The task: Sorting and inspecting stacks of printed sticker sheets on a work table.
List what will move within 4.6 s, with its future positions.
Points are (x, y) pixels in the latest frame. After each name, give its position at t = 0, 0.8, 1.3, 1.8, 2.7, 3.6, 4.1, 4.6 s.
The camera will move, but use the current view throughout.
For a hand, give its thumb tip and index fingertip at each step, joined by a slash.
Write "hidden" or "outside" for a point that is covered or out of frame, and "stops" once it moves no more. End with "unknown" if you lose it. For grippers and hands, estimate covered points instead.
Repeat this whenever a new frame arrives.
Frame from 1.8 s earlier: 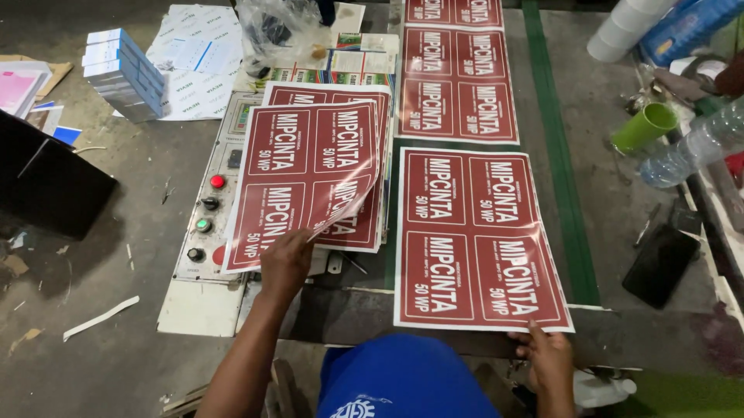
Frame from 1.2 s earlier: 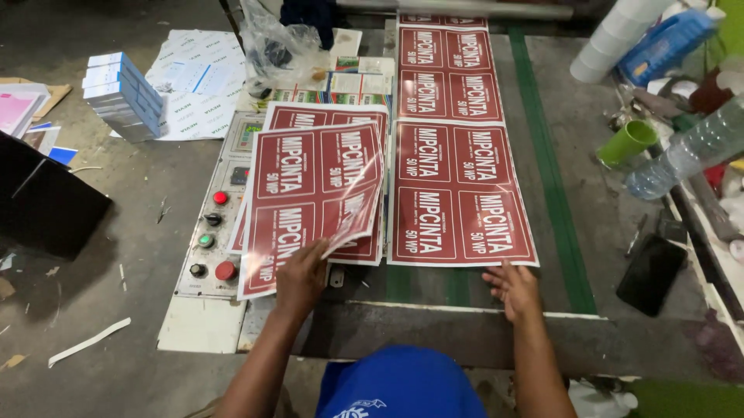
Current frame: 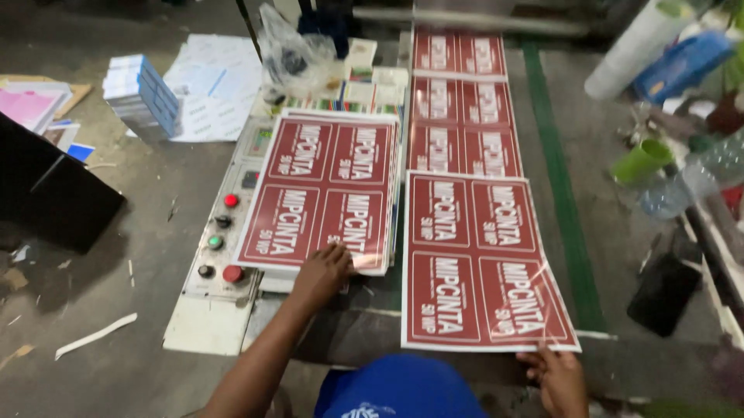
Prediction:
red MIPCINTA sticker sheet: (479, 258) (472, 212) (473, 74) (473, 74) (473, 74) (473, 74) (473, 74) hidden
red MIPCINTA sticker sheet: (322, 188) (321, 191) (367, 235) (449, 253) (473, 222) (472, 140) stops
red MIPCINTA sticker sheet: hidden hidden (309, 170) (309, 170) (343, 182) (401, 234) (487, 254) (477, 233)
red MIPCINTA sticker sheet: hidden hidden hidden hidden hidden (302, 182) (325, 189) (332, 201)
left hand: (352, 271)/(347, 256) (336, 256)/(333, 248) (424, 322)/(426, 300) (348, 285)/(341, 252) (321, 244)/(319, 238) (387, 294)/(390, 282) (329, 264)/(329, 254) (335, 253)/(334, 247)
right hand: (540, 343)/(537, 339) (517, 290)/(512, 288) (438, 309)/(432, 305) (523, 331)/(522, 324) (523, 301)/(522, 296) (470, 309)/(467, 302) (543, 349)/(541, 341) (520, 320)/(518, 316)

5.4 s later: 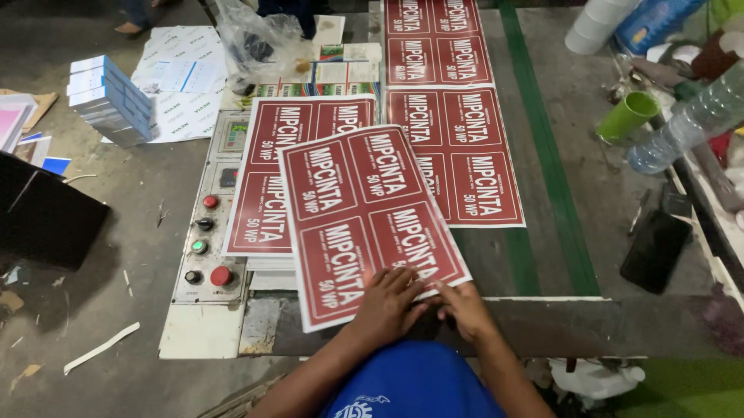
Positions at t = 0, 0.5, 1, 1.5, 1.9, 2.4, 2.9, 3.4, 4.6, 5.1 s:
red MIPCINTA sticker sheet: (366, 221) (464, 229) (472, 236) (457, 200) (406, 25) stops
red MIPCINTA sticker sheet: (273, 168) (273, 168) (315, 175) (305, 190) (278, 229) (366, 254) (458, 243) (443, 224) (365, 150) (365, 150)
red MIPCINTA sticker sheet: hidden hidden hidden hidden (260, 205) (260, 205) (281, 199) (299, 198) (324, 259) (402, 250)
left hand: (419, 300)/(422, 277) (340, 277)/(334, 250) (317, 239)/(311, 236) (294, 232)/(291, 227) (413, 300)/(413, 282) (372, 273)/(373, 259) (324, 278)/(327, 263) (323, 250)/(322, 243) (398, 277)/(394, 269) (339, 270)/(337, 250)
right hand: (438, 283)/(433, 278) (536, 307)/(535, 299) (537, 320)/(535, 314) (518, 273)/(515, 273) (465, 299)/(458, 288) unknown

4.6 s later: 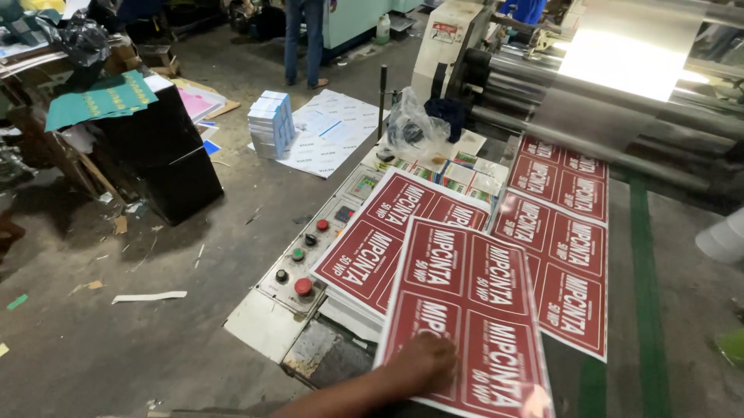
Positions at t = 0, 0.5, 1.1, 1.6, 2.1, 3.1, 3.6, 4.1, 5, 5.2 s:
red MIPCINTA sticker sheet: (465, 313) (508, 345) (540, 367) (568, 301) (639, 191) stops
red MIPCINTA sticker sheet: (386, 238) (386, 238) (428, 240) (439, 258) (464, 267) (588, 323) (621, 219) stops
red MIPCINTA sticker sheet: hidden hidden hidden hidden (371, 216) (422, 241) (427, 246) (479, 304) (566, 353) (565, 338)
left hand: (455, 374)/(454, 364) (396, 336)/(403, 317) (396, 293)/(396, 288) (404, 308)/(403, 301) (446, 359)/(450, 348) (400, 318)/(403, 311) (407, 312)/(407, 307) (471, 405)/(476, 384) (390, 325)/(396, 317) (393, 317)/(392, 313)

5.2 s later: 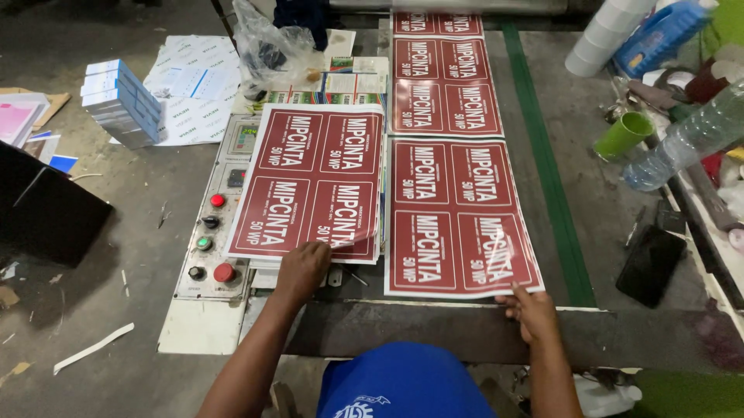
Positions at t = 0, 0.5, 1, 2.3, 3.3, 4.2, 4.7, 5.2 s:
red MIPCINTA sticker sheet: (457, 215) (432, 37) (432, 37) (432, 37) (432, 37) (432, 37) hidden hidden
red MIPCINTA sticker sheet: (310, 182) (310, 191) (396, 225) (418, 24) stops
red MIPCINTA sticker sheet: hidden (250, 182) (250, 182) (304, 176) (467, 217) (458, 205) (409, 76) (409, 76)
red MIPCINTA sticker sheet: hidden hidden hidden hidden (312, 179) (317, 194) (341, 215) (417, 231)
left hand: (327, 256)/(325, 252) (365, 275)/(362, 272) (377, 273)/(375, 260) (311, 236)/(310, 227) (335, 269)/(332, 250) (333, 243)/(333, 241) (394, 277)/(392, 270) (378, 268)/(374, 258)
right hand: (514, 283)/(510, 283) (474, 289)/(469, 281) (473, 291)/(469, 286) (512, 281)/(507, 278) (526, 308)/(527, 304) (509, 279)/(505, 280) (456, 288)/(451, 281) (486, 293)/(483, 291)

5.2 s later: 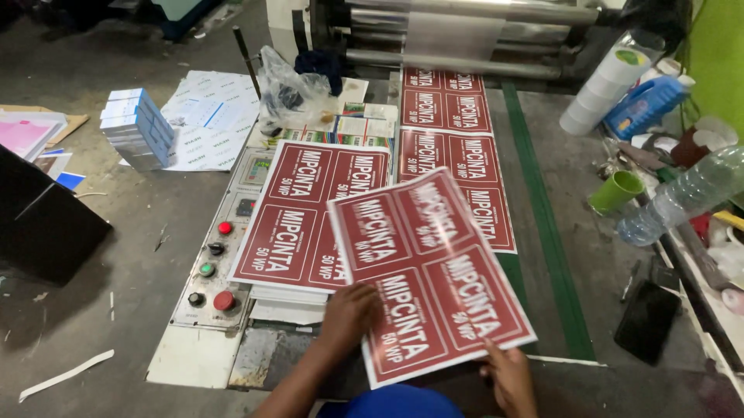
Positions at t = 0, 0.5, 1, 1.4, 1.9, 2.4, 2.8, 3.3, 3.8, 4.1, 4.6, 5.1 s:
red MIPCINTA sticker sheet: (428, 273) (485, 293) (463, 258) (426, 99) stops
red MIPCINTA sticker sheet: (312, 209) (321, 212) (325, 218) (305, 228) (359, 263) (458, 275) (480, 281) (455, 241) (428, 79) stops
red MIPCINTA sticker sheet: hidden hidden hidden (352, 276) (287, 259) (320, 242) (320, 237) (322, 240) (355, 261) (383, 265) (457, 274) (470, 279)
red MIPCINTA sticker sheet: hidden hidden hidden hidden hidden hidden hidden hidden (280, 204) (280, 204) (280, 204) (309, 203)
left hand: (381, 308)/(378, 297) (342, 298)/(344, 287) (339, 278)/(338, 272) (318, 271)/(319, 264) (429, 343)/(427, 327) (354, 301)/(339, 281) (340, 306)/(340, 292) (341, 292)/(341, 284) (398, 341)/(405, 318) (411, 342)/(409, 321) (363, 296)/(343, 266) (332, 297)/(334, 283)
right hand: (488, 340)/(484, 338) (540, 372)/(541, 367) (509, 340)/(508, 337) (503, 322)/(501, 317) (442, 331)/(435, 328) (531, 354)/(531, 350) (551, 372)/(551, 368) (509, 308)/(507, 306) (447, 340)/(439, 332) (450, 332)/(448, 326) (529, 351)/(526, 348) (540, 361)/(541, 357)

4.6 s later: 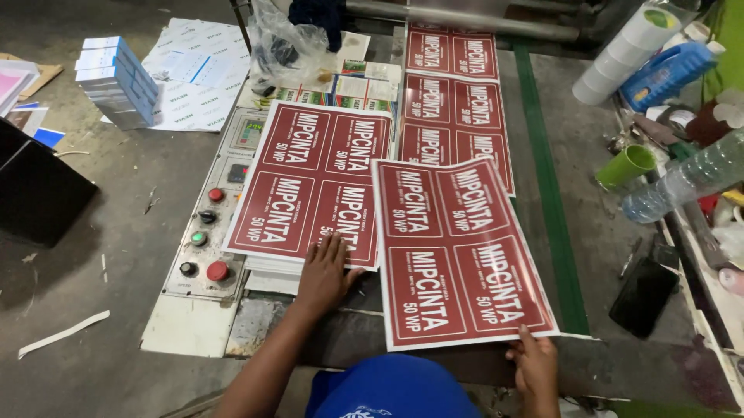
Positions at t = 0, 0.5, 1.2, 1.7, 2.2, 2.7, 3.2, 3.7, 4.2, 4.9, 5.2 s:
red MIPCINTA sticker sheet: (459, 250) (474, 256) (459, 201) (460, 150) (493, 41) (493, 41) (493, 41) (493, 41) (493, 41) (493, 41) hidden
red MIPCINTA sticker sheet: (312, 183) (317, 185) (314, 191) (307, 184) (355, 214) (446, 208) (481, 196) (473, 139) stops
red MIPCINTA sticker sheet: hidden hidden hidden hidden (260, 191) (260, 191) (320, 186) (319, 188) (374, 222) (471, 229) (462, 202)
red MIPCINTA sticker sheet: hidden hidden hidden hidden hidden hidden hidden hidden (286, 173) (325, 183) (322, 184)
left hand: (362, 270)/(341, 238) (330, 270)/(332, 256) (333, 278)/(330, 269) (295, 255)/(294, 245) (413, 292)/(412, 268) (362, 291)/(353, 259) (332, 267)/(332, 258) (324, 263)/(325, 251) (420, 312)/(419, 288) (331, 270)/(333, 258) (334, 255)/(331, 249)
right hand: (523, 325)/(521, 322) (534, 334)/(535, 330) (505, 267)/(504, 261) (493, 216)/(486, 216) (418, 277)/(407, 273) (506, 300)/(502, 297) (517, 285)/(513, 283) (504, 232)/(497, 229) (431, 292)/(422, 286) (517, 301)/(517, 299) (501, 267)/(500, 262)

